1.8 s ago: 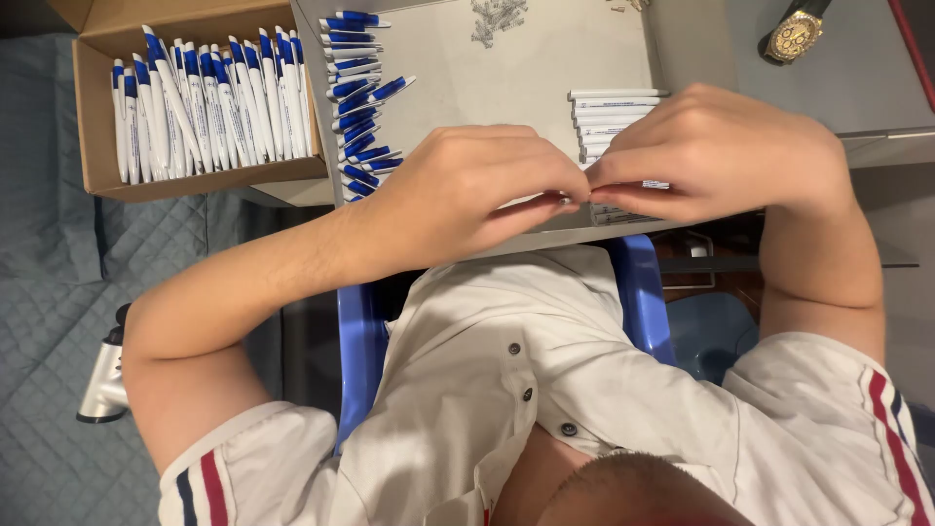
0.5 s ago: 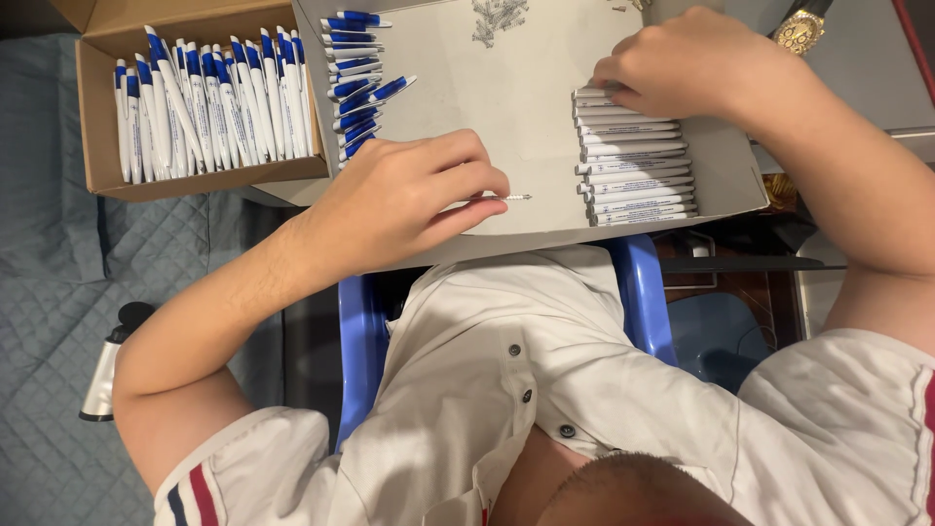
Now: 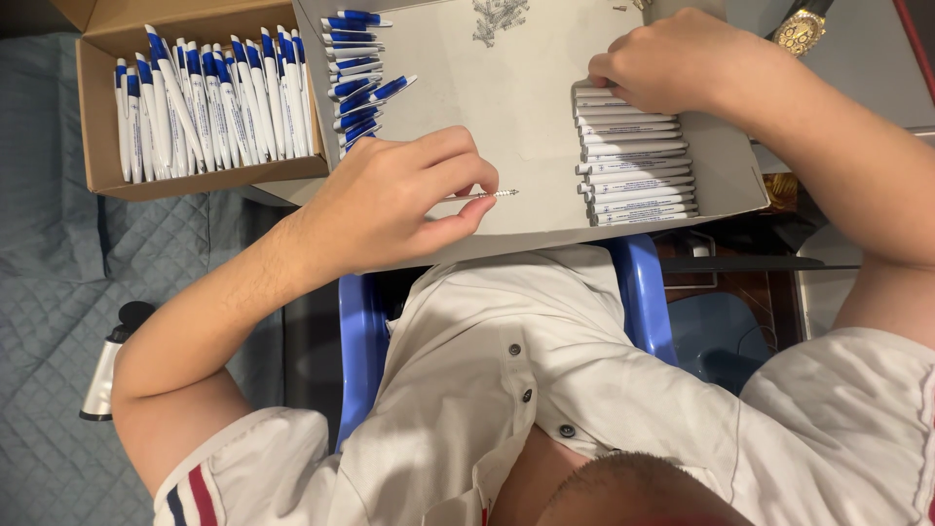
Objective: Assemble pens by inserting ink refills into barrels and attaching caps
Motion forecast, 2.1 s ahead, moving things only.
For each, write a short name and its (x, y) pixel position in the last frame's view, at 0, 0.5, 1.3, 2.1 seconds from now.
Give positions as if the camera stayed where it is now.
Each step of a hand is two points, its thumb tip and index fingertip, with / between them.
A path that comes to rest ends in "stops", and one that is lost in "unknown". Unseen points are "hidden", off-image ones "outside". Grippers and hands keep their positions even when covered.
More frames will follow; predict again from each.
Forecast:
thin ink refill with spring: (482, 196) (472, 185) (503, 167) hidden
white pen barrel: (599, 91) (613, 62) (569, 167) (554, 174)
left hand: (481, 189)/(481, 191) (476, 178)/(473, 180) (505, 161)/(499, 160) (544, 162)/(522, 166)
right hand: (619, 80)/(620, 89) (629, 74)/(626, 54) (565, 178)/(544, 160) (551, 192)/(572, 181)

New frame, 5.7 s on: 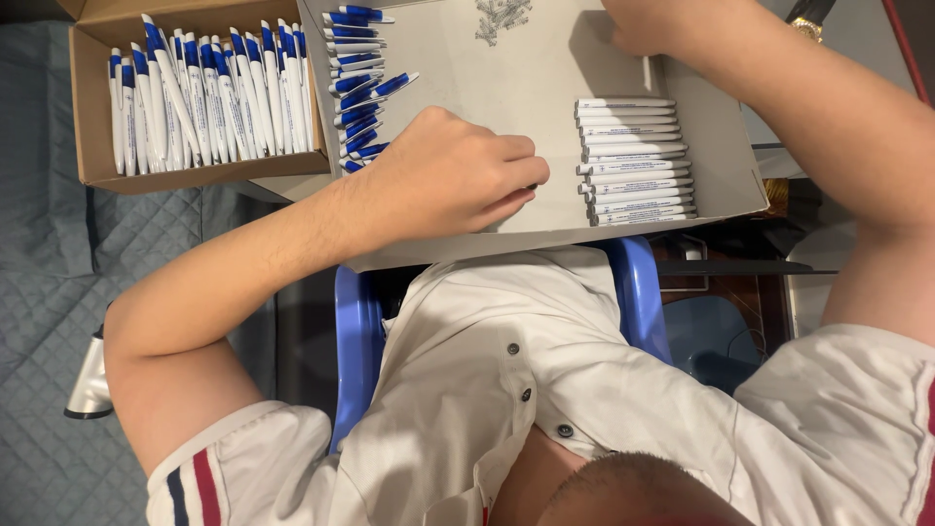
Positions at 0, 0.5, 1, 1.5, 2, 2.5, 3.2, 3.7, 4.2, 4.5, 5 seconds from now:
left hand: (522, 175)/(507, 179) (526, 190)/(527, 190) (527, 191)/(519, 196) (519, 186)/(503, 196) (517, 186)/(509, 193) (520, 187)/(513, 190) (522, 189)/(515, 192) (503, 181)/(510, 168) (390, 46)/(408, 38) (391, 68)/(386, 49) (381, 91)/(381, 84)

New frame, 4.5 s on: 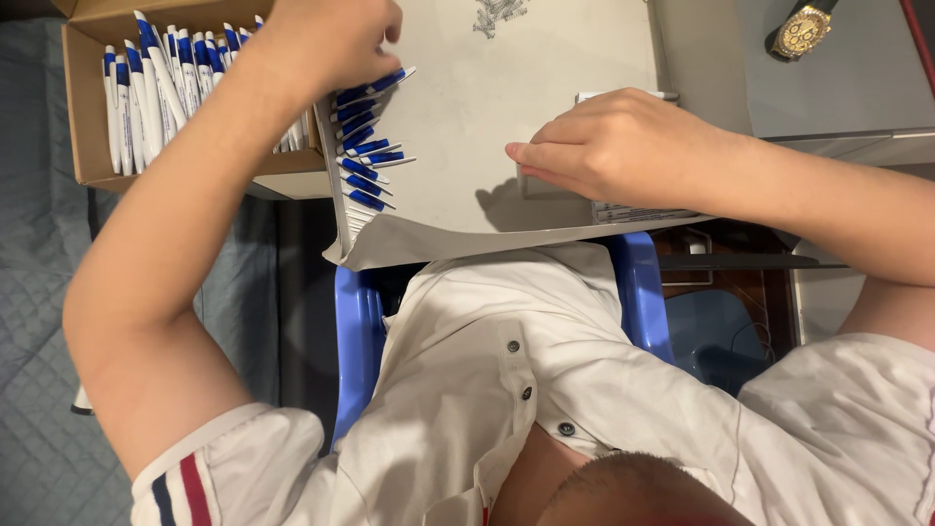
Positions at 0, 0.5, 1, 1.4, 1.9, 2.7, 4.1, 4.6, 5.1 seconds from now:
blue pen cap with white clip: (389, 80) (396, 77) (412, 69) (454, 78) (501, 151) (509, 166) (523, 179) (509, 190) (496, 200)
left hand: (388, 58)/(383, 39) (379, 82)/(378, 75) (396, 68)/(394, 59) (435, 82)/(431, 69) (495, 148)/(479, 133) (507, 164)/(493, 150) (516, 185)/(512, 167) (522, 189)/(526, 180) (496, 206)/(502, 183)
right hand: (523, 164)/(540, 155) (524, 167)/(526, 155) (529, 168)/(525, 158) (538, 178)/(523, 168) (544, 148)/(515, 129) (535, 170)/(529, 148) (533, 193)/(555, 167) (547, 194)/(568, 163) (571, 216)/(563, 155)

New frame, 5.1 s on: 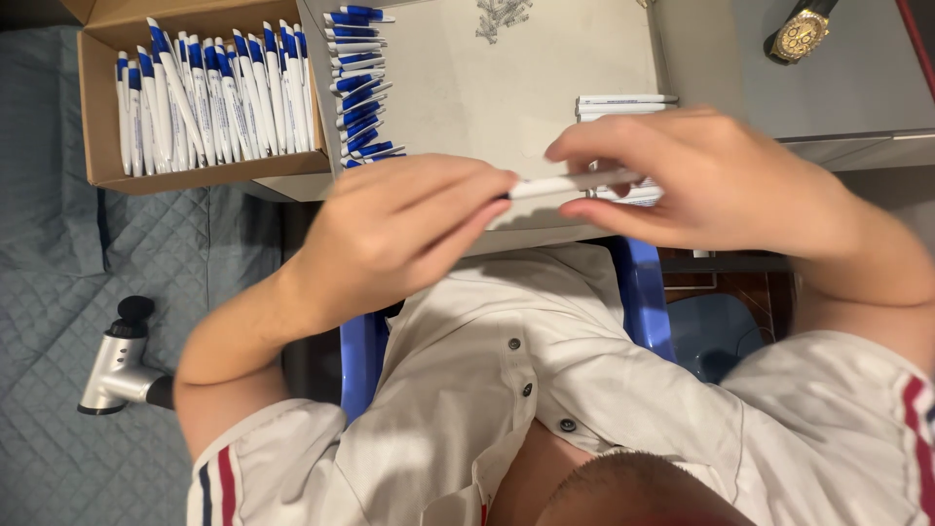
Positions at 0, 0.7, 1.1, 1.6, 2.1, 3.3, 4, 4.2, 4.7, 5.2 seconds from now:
white pen barrel: (577, 183) (581, 194) (580, 191) (579, 189) (581, 195) (573, 191) (574, 204) (574, 205) (573, 187) (582, 180)
blue pen cap with white clip: (501, 193) (470, 210) (474, 210) (472, 208) (480, 216) (470, 213) (472, 218) (470, 216) (469, 199) (482, 200)
left hand: (500, 205)/(506, 182) (487, 212)/(486, 197) (493, 215)/(492, 193) (496, 211)/(493, 191) (509, 223)/(509, 199) (498, 224)/(498, 192) (504, 231)/(502, 199) (504, 227)/(500, 194) (496, 212)/(490, 183) (469, 198)/(483, 185)
right hand: (573, 216)/(565, 156) (641, 185)/(641, 169) (635, 171)/(631, 164) (644, 168)/(625, 188) (663, 171)/(653, 216) (617, 176)/(607, 169) (633, 186)/(639, 232) (629, 191)/(638, 234) (616, 173)/(617, 165) (610, 172)/(629, 159)

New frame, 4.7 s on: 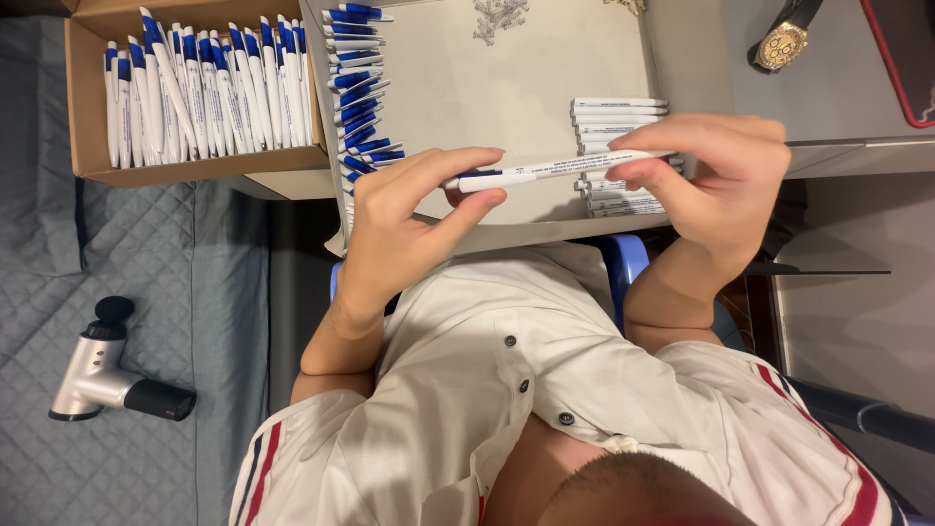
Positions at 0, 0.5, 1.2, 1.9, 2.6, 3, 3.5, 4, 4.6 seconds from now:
white pen barrel: (579, 165) (587, 158) (587, 161) (589, 164) (589, 172) (590, 177) (596, 165) (590, 170) (594, 179)
blue pen cap with white clip: (475, 178) (488, 178) (484, 181) (486, 180) (488, 184) (490, 185) (490, 179) (490, 178) (494, 187)
left hand: (502, 191)/(497, 160) (477, 174)/(490, 160) (486, 179)/(487, 163) (490, 181)/(491, 168) (496, 187)/(495, 172) (500, 189)/(496, 174) (499, 187)/(492, 164) (475, 181)/(489, 158) (488, 193)/(493, 174)
right hand: (620, 151)/(620, 146) (614, 152)/(631, 139) (621, 154)/(626, 141) (630, 154)/(623, 153) (648, 158)/(640, 189) (653, 163)/(663, 215) (643, 163)/(633, 167) (622, 162)/(634, 151) (618, 175)/(631, 158)

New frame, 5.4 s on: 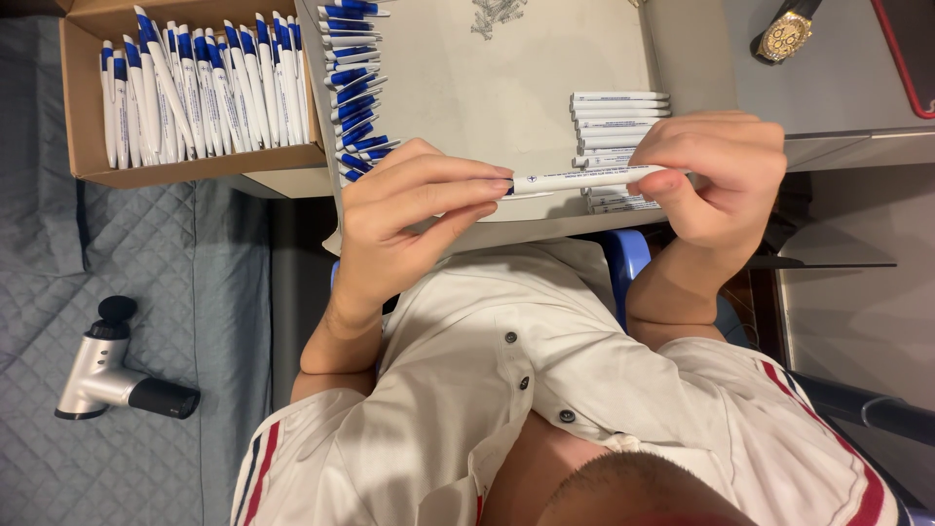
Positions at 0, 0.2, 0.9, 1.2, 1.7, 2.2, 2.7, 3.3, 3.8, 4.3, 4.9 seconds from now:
white pen barrel: (593, 178) (593, 178) (601, 168) (602, 168) (587, 165) (587, 171) (589, 176) (601, 180) (601, 187) (591, 204) (579, 174)
blue pen cap with white clip: (500, 187) (489, 184) (495, 181) (495, 186) (480, 185) (482, 185) (484, 186) (500, 208) (503, 215) (498, 237) (476, 191)
left hand: (496, 195)/(503, 190) (489, 193)/(503, 194) (486, 188)/(472, 141) (472, 196)/(477, 154) (481, 192)/(479, 170) (489, 192)/(483, 177) (490, 192)/(484, 176) (478, 214)/(494, 193) (492, 228)/(501, 200) (490, 254)/(494, 223) (487, 198)/(480, 180)
right hand: (650, 173)/(635, 180) (657, 178)/(640, 189) (647, 172)/(632, 165) (628, 165)/(633, 139) (620, 143)/(621, 137) (617, 166)/(613, 152) (630, 177)/(627, 171) (645, 170)/(621, 158) (635, 176)/(621, 169) (621, 187)/(610, 184) (611, 150)/(609, 184)

